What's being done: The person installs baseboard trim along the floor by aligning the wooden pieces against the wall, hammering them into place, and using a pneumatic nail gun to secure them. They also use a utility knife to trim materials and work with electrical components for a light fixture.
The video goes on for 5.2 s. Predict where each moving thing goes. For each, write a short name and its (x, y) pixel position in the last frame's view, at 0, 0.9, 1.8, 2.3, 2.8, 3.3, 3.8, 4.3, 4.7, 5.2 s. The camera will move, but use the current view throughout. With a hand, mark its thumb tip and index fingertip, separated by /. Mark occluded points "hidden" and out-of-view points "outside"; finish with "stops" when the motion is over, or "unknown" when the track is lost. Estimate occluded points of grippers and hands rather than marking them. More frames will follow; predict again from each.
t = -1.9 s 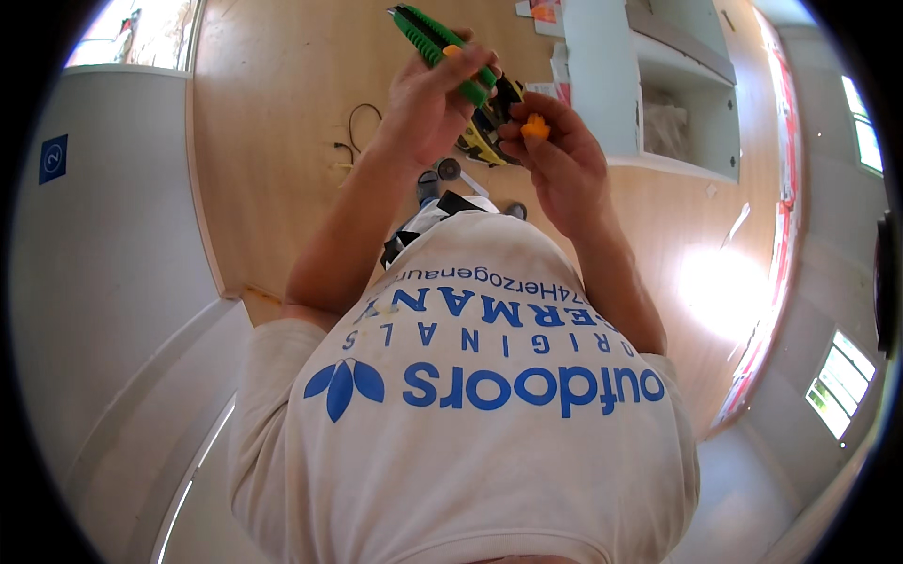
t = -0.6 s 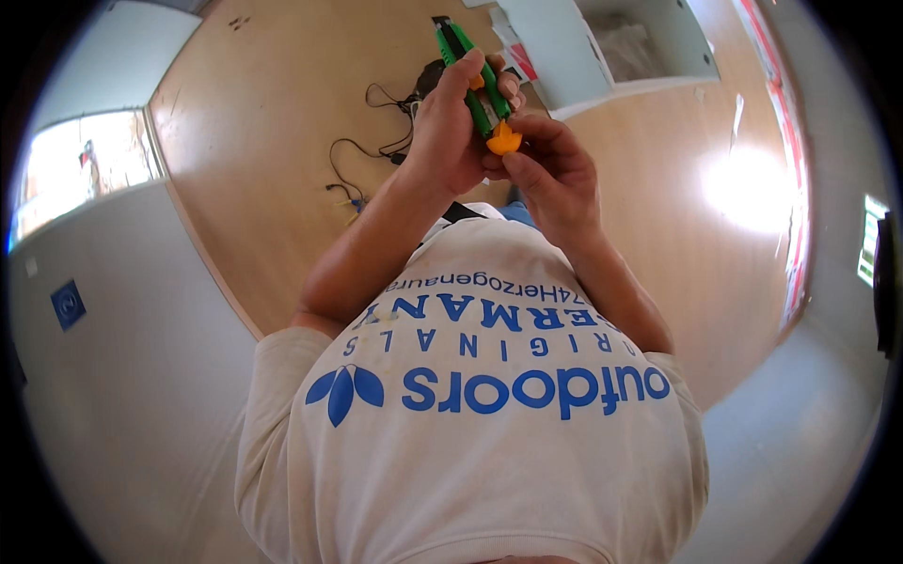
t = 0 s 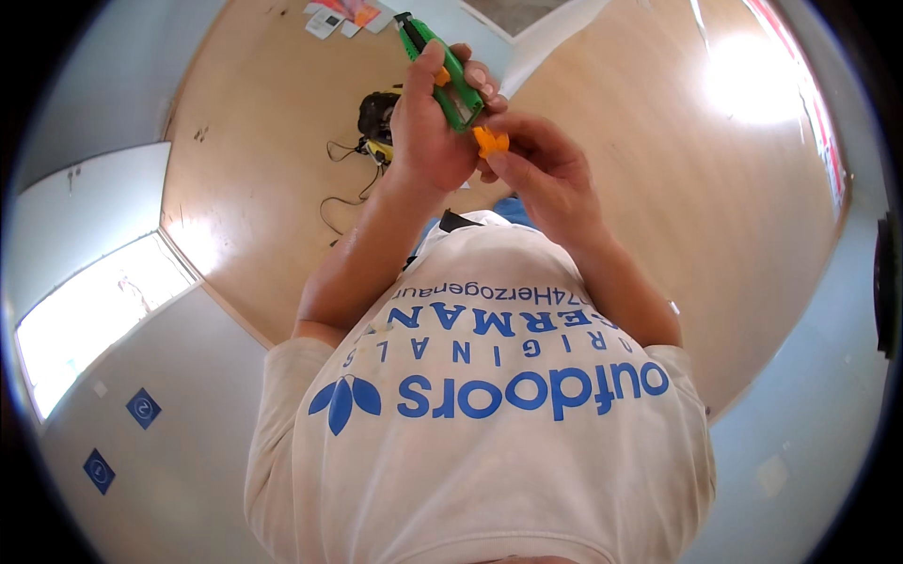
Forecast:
green utility knife: (440, 70) (811, 120) (855, 239) (771, 308) (793, 324) (825, 384) (843, 441) (817, 461) (767, 414) (760, 410)
orange knife end cap: (491, 142) (801, 146) hidden hidden hidden hidden hidden hidden hidden hidden
left hand: (432, 46)/(464, 55) (815, 120)/(810, 133) (859, 210)/(855, 209) unknown
right hand: (501, 158)/(494, 128) (804, 152)/(797, 143) (853, 239)/(850, 236) (772, 304)/(768, 300) (793, 324)/(791, 320) (802, 366)/(799, 366) (838, 442)/(838, 444) (815, 457)/(814, 458) (771, 411)/(768, 412) (761, 413)/(758, 412)

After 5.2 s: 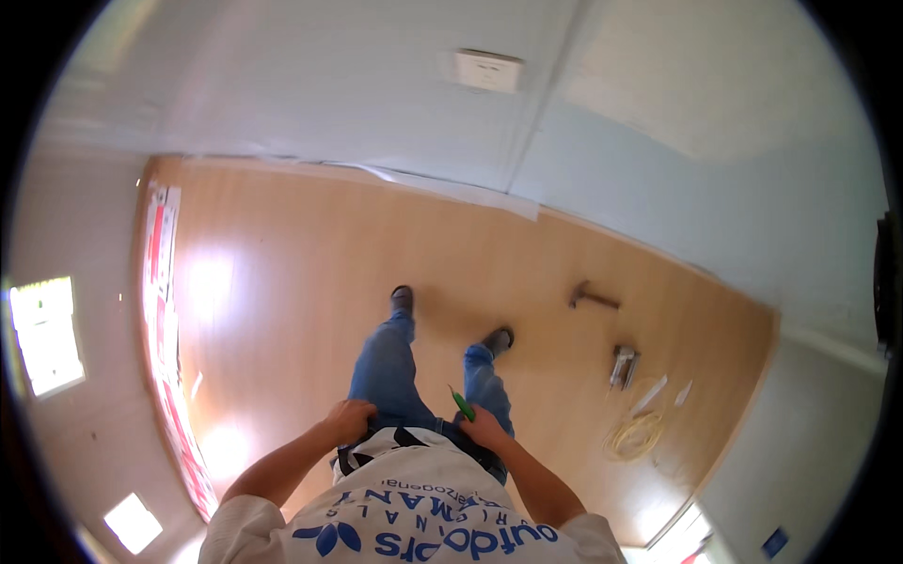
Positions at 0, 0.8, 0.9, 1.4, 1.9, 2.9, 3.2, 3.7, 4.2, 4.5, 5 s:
green utility knife: (463, 405) (506, 270) (504, 262) (502, 256) (495, 209) (520, 209) (523, 210) (539, 216) (565, 249) (516, 271) (505, 264)
long wooden baseboard piece: (303, 172) (303, 172) (372, 180) (374, 210) stops
white foam underlay strip: (473, 196) (473, 196) (473, 196) (473, 196) (477, 189) (491, 192) (496, 193) (497, 194) (506, 201) (493, 207) (459, 228)
left hand: (362, 426)/(373, 422) (413, 210)/(415, 199) (424, 203)/(425, 187) (453, 201)/(453, 196) (467, 191)/(470, 188) (468, 190)/(468, 187) (467, 190)/(467, 186) (466, 190)/(466, 187) (476, 187)/(479, 191) (464, 199)/(467, 199) (441, 220)/(440, 217)
right hand: (462, 424)/(468, 418) (507, 279)/(510, 273) (505, 270)/(508, 261) (503, 262)/(506, 254) (500, 216)/(500, 204) (525, 217)/(527, 205) (528, 217)/(530, 207) (543, 220)/(544, 209) (564, 260)/(570, 249) (518, 280)/(523, 268) (506, 271)/(512, 261)

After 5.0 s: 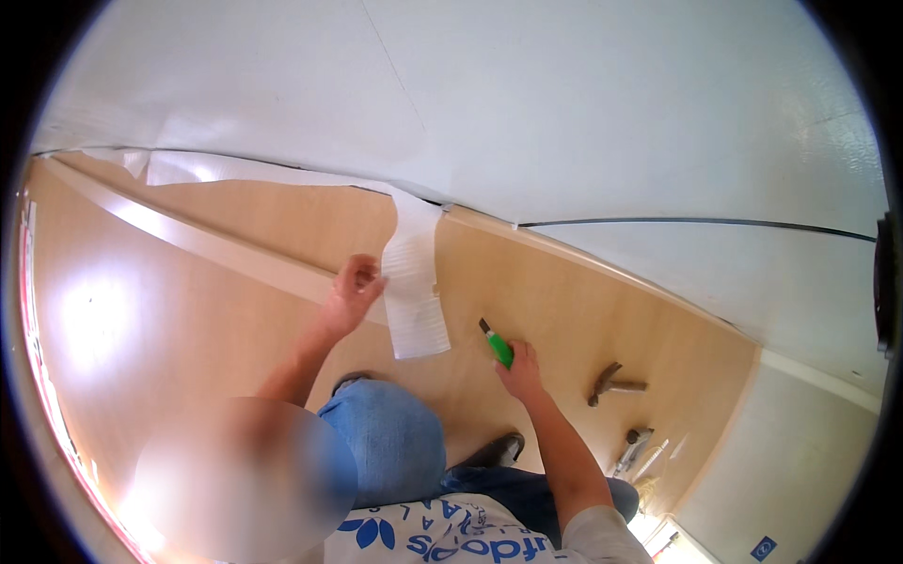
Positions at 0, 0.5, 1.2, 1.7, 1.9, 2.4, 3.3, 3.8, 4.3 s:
green utility knife: (498, 347) (492, 323) (494, 321) (537, 265) (532, 249) (527, 234) (472, 334) stops
white foam underlay strip: (413, 286) (412, 285) (411, 282) (417, 289) (414, 292) (420, 290) (434, 271) (188, 269) hidden
left hand: (376, 278)/(371, 266) (500, 240)/(512, 225) (415, 305)/(423, 295) (438, 298)/(443, 283) (430, 299)/(436, 289) (432, 298)/(437, 289) (421, 208)/(428, 219) (159, 285)/(155, 268) (214, 427)/(219, 428)
right hand: (500, 361)/(511, 342) (490, 339)/(509, 324) (491, 340)/(507, 325) (551, 281)/(558, 258) (553, 265)/(558, 244) (553, 251)/(557, 232) (489, 345)/(494, 326) stops

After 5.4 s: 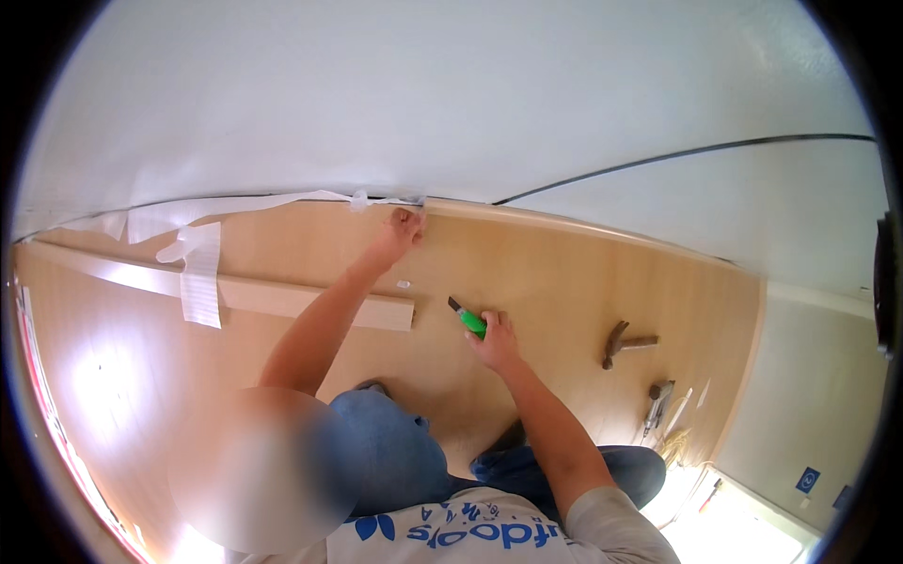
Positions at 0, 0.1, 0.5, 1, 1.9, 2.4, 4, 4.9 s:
green utility knife: (471, 320) (476, 324) (477, 319) (490, 326) stops
gray pneumatic nail gun: (657, 405) (657, 405) (657, 405) (657, 405) (646, 402) (619, 416) (470, 257) (534, 314)
left hand: (420, 217)/(414, 227) (429, 206)/(425, 218) (421, 203)/(419, 209) (405, 199)/(406, 202) (401, 195)/(395, 199) (419, 196)/(411, 202) (439, 212)/(444, 216) (436, 221)/(435, 213)
right hand: (471, 333)/(486, 316) (474, 333)/(490, 317) (468, 333)/(485, 316) (534, 347)/(540, 323) (637, 396)/(659, 397) (609, 421)/(619, 414) (459, 294)/(466, 257) (512, 341)/(541, 306)

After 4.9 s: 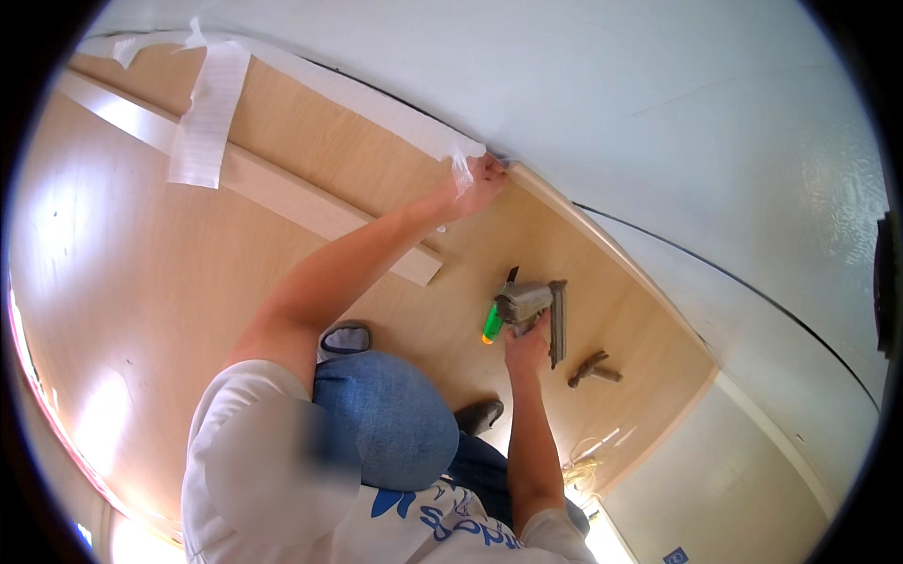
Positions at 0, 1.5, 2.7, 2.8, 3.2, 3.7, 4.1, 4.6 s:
long wooden baseboard piece: (247, 175) (203, 114) (272, 49) (261, 47) (289, 55) (266, 45) (326, 64) (311, 61)
gray pneumatic nail gun: (533, 309) (548, 325) stops
left hand: (498, 183)/(498, 173) (216, 186)/(189, 178) (235, 39)/(228, 47) (237, 44)/(237, 50) (258, 33)/(249, 43) (250, 32)/(237, 37) (325, 76)/(332, 60) (329, 71)/(320, 61)
right hand: (511, 331)/(551, 310) (465, 228)/(471, 222) (469, 172)/(486, 155) (478, 170)/(499, 157) (513, 181)/(515, 183) (484, 173)/(490, 173) (490, 167)/(499, 157) (495, 171)/(493, 164)

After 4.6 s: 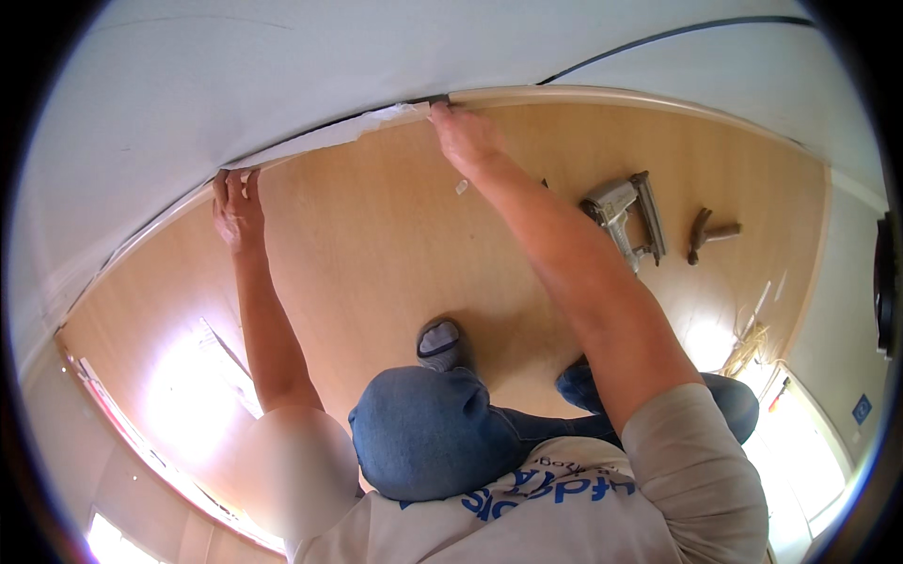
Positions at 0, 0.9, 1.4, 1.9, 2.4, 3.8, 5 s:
long wooden baseboard piece: (247, 169) (249, 169) (263, 157) (263, 158) (266, 161) stops
left hand: (258, 169)/(245, 169) (255, 169)/(246, 172) (268, 161)/(259, 164) (268, 160)/(262, 161) (242, 166)/(256, 165) (299, 140)/(318, 139) (313, 136)/(304, 150)
right hand: (450, 122)/(447, 117) (451, 124)/(453, 123) (451, 121)/(462, 123) (430, 101)/(422, 126) (431, 100)/(422, 124) (473, 93)/(469, 119) (471, 92)/(466, 115)

